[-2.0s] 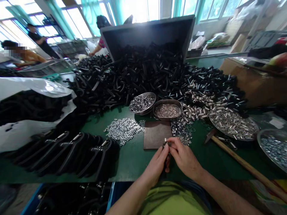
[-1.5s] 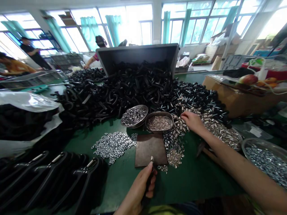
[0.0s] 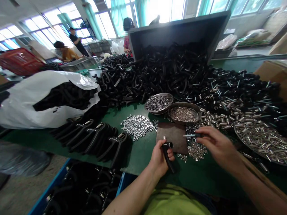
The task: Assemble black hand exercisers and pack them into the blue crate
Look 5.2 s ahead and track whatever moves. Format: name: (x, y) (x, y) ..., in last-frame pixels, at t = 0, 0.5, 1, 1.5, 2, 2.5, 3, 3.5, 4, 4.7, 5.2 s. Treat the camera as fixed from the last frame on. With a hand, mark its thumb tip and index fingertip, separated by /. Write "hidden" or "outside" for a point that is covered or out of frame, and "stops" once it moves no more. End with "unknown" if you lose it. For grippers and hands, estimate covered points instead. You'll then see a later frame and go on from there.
black exerciser handle with spring: (168, 156) (164, 152) (160, 150) (162, 144) (166, 146) (168, 145) (167, 146) (168, 145) (168, 145) (163, 137) (164, 136)
adjustment screw with black knob: (193, 136) (173, 150) (168, 147) (169, 144) (170, 149) (171, 148) hidden hidden hidden hidden hidden
left hand: (166, 140)/(168, 146) (165, 141)/(167, 146) (160, 141)/(162, 146) (170, 145)/(160, 139) (172, 150)/(167, 140) (172, 152)/(167, 139) (172, 153)/(167, 140) (171, 152)/(168, 138) (173, 151)/(170, 137) (169, 139)/(163, 132) (167, 138)/(163, 133)
right hand: (200, 135)/(198, 130) (173, 144)/(173, 153) (169, 148)/(167, 141) (173, 141)/(169, 143) (244, 136)/(242, 137) (259, 132)/(255, 131) (172, 136)/(168, 136) (181, 142)/(173, 136) (213, 142)/(211, 141) (208, 150)/(207, 152) (208, 150)/(206, 152)

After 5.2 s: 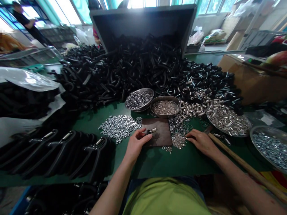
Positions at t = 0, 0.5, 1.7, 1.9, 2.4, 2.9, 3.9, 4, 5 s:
black exerciser handle with spring: (147, 133) (148, 134) (151, 136) (152, 140) (153, 140) (153, 140) (156, 137) (161, 138) (163, 139)
adjustment screw with black knob: hidden hidden hidden hidden (156, 142) (157, 141) (161, 137) (169, 138) hidden
wooden-handled hammer: (238, 161) (238, 161) (238, 161) (238, 161) (207, 155) (179, 149) (220, 151) stops
left hand: (151, 135)/(147, 129) (150, 135)/(149, 131) (156, 140)/(154, 132) (159, 145)/(154, 131) (158, 147)/(152, 135) (158, 147)/(152, 135) (167, 142)/(158, 135) (170, 144)/(161, 135) (88, 89)/(93, 92)
right hand: (188, 138)/(187, 139) (187, 139)/(187, 141) (158, 135)/(154, 132) (157, 134)/(155, 133) unknown

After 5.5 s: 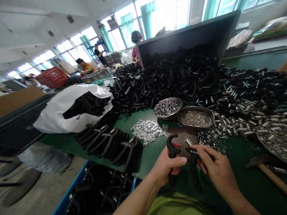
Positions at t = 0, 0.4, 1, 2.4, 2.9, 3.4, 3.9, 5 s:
black exerciser handle with spring: (193, 168) (197, 176) (184, 177) (184, 156) (182, 156) (183, 155) (184, 154) (182, 156)
black hooked exerciser handle: (172, 156) (179, 157) (175, 160) (172, 142) (170, 144) (172, 151) (172, 151) (173, 139)
small metal pin: hidden hidden hidden hidden hidden hidden (242, 148) (178, 134)
left hand: (187, 161)/(180, 147) (202, 174)/(189, 151) (192, 174)/(179, 141) (178, 144)/(176, 136) (175, 144)/(176, 139) (204, 153)/(206, 151) (221, 162)/(219, 152) (177, 142)/(175, 143)
right hand: (195, 148)/(190, 147) (196, 157)/(189, 158) (183, 154)/(180, 159) outside outside outside (247, 149)/(246, 149) (179, 132)/(177, 132)

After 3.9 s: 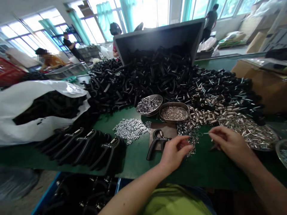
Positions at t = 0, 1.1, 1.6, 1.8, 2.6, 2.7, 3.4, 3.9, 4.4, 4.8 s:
black exerciser handle with spring: (163, 146) (163, 148) (163, 149) (163, 150) (162, 150) (163, 151) (151, 140) (153, 142) stops
black hooked exerciser handle: (152, 146) (155, 134) (157, 133) (156, 134) (155, 134) (155, 136) (161, 139) (162, 145) stops
adjustment screw with black knob: (169, 140) (166, 140) (168, 141) (169, 143) (170, 143) (167, 141) (150, 132) stops
wooden-handled hammer: (229, 157) (229, 157) (229, 157) (214, 154) (179, 145) (182, 153) (246, 171) (238, 165) stops
small metal pin: (207, 133) (159, 129) hidden hidden hidden hidden hidden hidden hidden hidden
left hand: (191, 147)/(190, 139) (158, 136)/(157, 137) (160, 138)/(159, 139) (160, 142)/(160, 139) (153, 146)/(157, 137) (152, 146)/(156, 137) (161, 146)/(161, 140) (178, 162)/(177, 163) (177, 159)/(179, 159) (175, 157)/(179, 156)
right hand: (210, 133)/(210, 134) (160, 126)/(158, 127) (174, 132)/(171, 129) unknown

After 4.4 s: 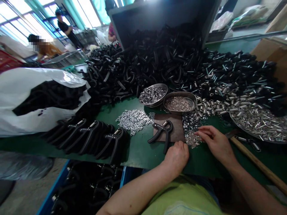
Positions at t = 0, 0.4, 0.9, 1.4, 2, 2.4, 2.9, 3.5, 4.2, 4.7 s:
black exerciser handle with spring: (157, 134) (157, 134) (157, 129) (159, 128) (160, 128) (157, 132) (159, 129) (159, 127) (161, 126) (159, 132)
wooden-handled hammer: (255, 161) (255, 161) (255, 161) (255, 161) (255, 161) (255, 161) (254, 157) (205, 131) (197, 139) (193, 144)
left hand: (183, 150)/(184, 150) (181, 148)/(184, 148) (159, 133)/(158, 133) (165, 129)/(164, 128) (166, 130)/(165, 128) (164, 125)/(163, 125) (166, 129)/(164, 129) (166, 129)/(164, 128) (166, 130)/(164, 126) (159, 138)/(158, 135)
right hand: (198, 132)/(198, 130) (170, 121)/(170, 122) (167, 120)/(167, 121) (166, 121)/(167, 121) (172, 124)/(171, 120) (237, 146)/(239, 145) (252, 158)/(258, 160) (198, 130)/(195, 117) (186, 131)/(179, 121) (189, 140)/(178, 128)

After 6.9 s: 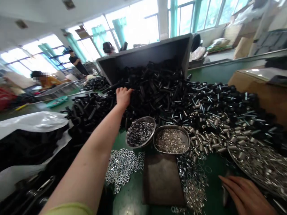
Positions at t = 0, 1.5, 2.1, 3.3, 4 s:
black exerciser handle: hidden (134, 168) (135, 170) outside outside
steel coil spring: hidden (192, 202) (189, 213) outside outside
left hand: (130, 92)/(133, 91) (132, 175)/(134, 167) (133, 173)/(135, 169) outside outside

